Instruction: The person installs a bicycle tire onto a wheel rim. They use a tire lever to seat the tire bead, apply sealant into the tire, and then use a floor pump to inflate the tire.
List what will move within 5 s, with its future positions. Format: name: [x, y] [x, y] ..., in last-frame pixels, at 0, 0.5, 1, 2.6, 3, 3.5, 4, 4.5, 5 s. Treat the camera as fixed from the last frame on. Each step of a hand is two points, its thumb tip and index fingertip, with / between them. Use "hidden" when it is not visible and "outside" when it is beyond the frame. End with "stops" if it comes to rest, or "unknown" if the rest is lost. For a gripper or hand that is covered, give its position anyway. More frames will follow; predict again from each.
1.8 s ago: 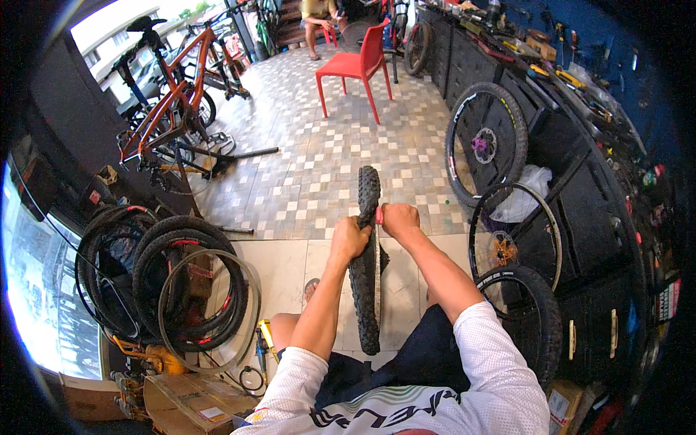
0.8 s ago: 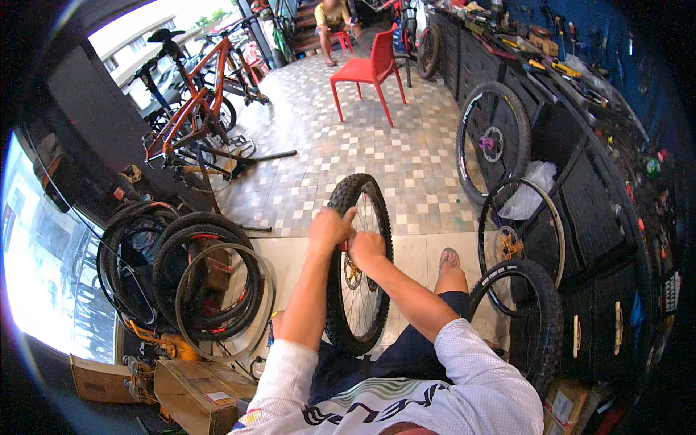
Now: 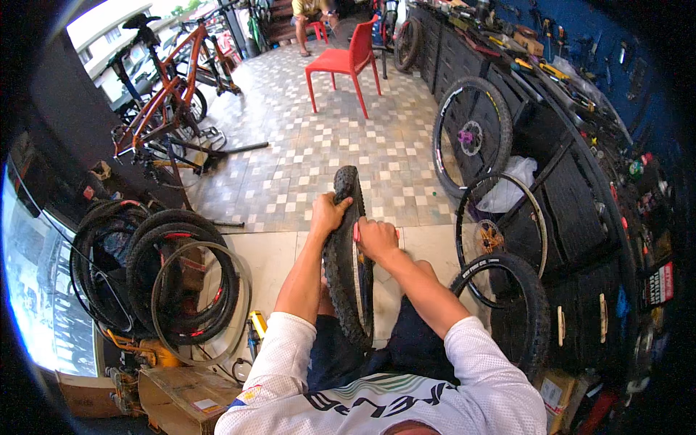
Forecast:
bicycle wheel with knobby tire and gold hub: [349, 259] [338, 242] [325, 231] [355, 267] [348, 270] [352, 272] [326, 241] [323, 245] [320, 246]
pink tire lever: [358, 233] [331, 200] [370, 163] [633, 224] [621, 215] hidden hidden hidden hidden
left hand: [350, 199]/[336, 203] [321, 188]/[316, 195] [310, 197]/[311, 208] [321, 224]/[328, 235] [328, 243]/[329, 248] [363, 296]/[354, 288] [295, 253]/[291, 242] [303, 246]/[288, 246] [294, 255]/[280, 252]
right hand: [360, 236]/[364, 227] [338, 201]/[342, 203] [377, 172]/[378, 170] [636, 227]/[640, 226] [494, 171]/[498, 168] [350, 177]/[342, 191] [298, 293]/[304, 263] [316, 248]/[309, 256] [302, 252]/[301, 263]

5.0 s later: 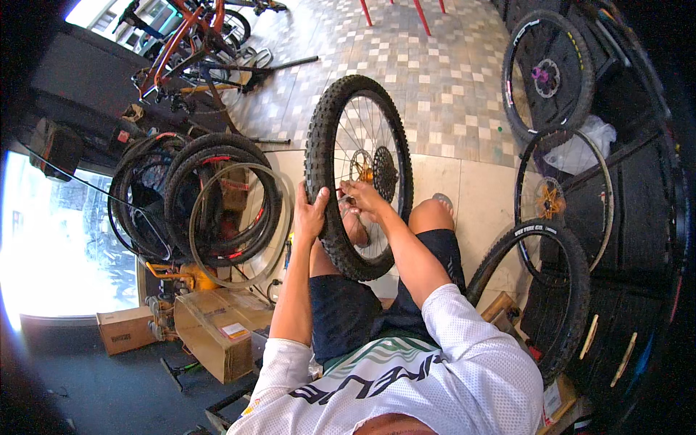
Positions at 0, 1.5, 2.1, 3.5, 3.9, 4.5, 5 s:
bicycle wheel with knobby tire and gold hub: [360, 176] [286, 190] [373, 175] [355, 205] [292, 264] stops
blue tire inflator with gauge and hose: [287, 265] [287, 265] [306, 264] [126, 235] [458, 204] hidden [608, 176]
left hand: [326, 187]/[314, 181] [293, 248]/[291, 250] [310, 275]/[299, 275] [169, 254]/[176, 256] [437, 232]/[419, 173] [292, 249]/[300, 233] [259, 212]/[260, 203]
right hand: [341, 181]/[339, 191] [338, 139]/[343, 139] [431, 126]/[436, 125] [325, 193]/[322, 173] [435, 254]/[419, 130] unknown

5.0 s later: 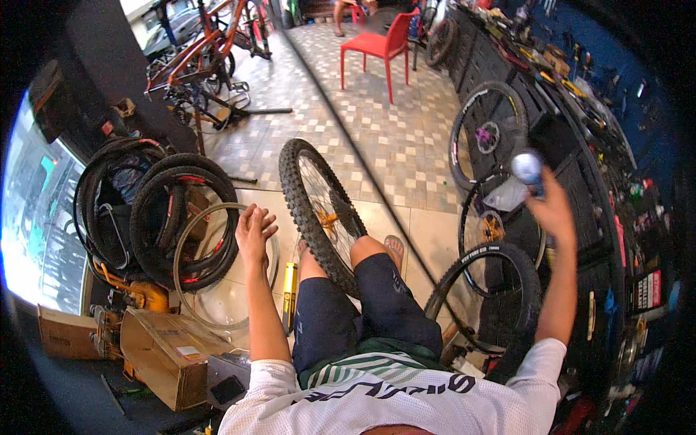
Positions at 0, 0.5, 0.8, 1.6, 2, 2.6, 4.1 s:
bicycle wheel with knobby tire and gold hub: [324, 219] [329, 210] [336, 200] [359, 193] [357, 196] [358, 207] [366, 212]
blue tire inflator with gauge and hose: [530, 174] [407, 201] [381, 217] [364, 230] [365, 232] [379, 234] [387, 233]
left hand: [258, 211]/[255, 206] [283, 188]/[278, 200] [298, 181]/[298, 188] [333, 193]/[326, 189] [336, 189]/[328, 187] [347, 219]/[344, 218] [345, 196]/[341, 213]
right hand: [529, 195]/[540, 167] [417, 218]/[416, 197] [394, 231]/[397, 216] [384, 240]/[376, 224] [386, 239]/[379, 226] [396, 244]/[390, 229] [398, 244]/[401, 231]

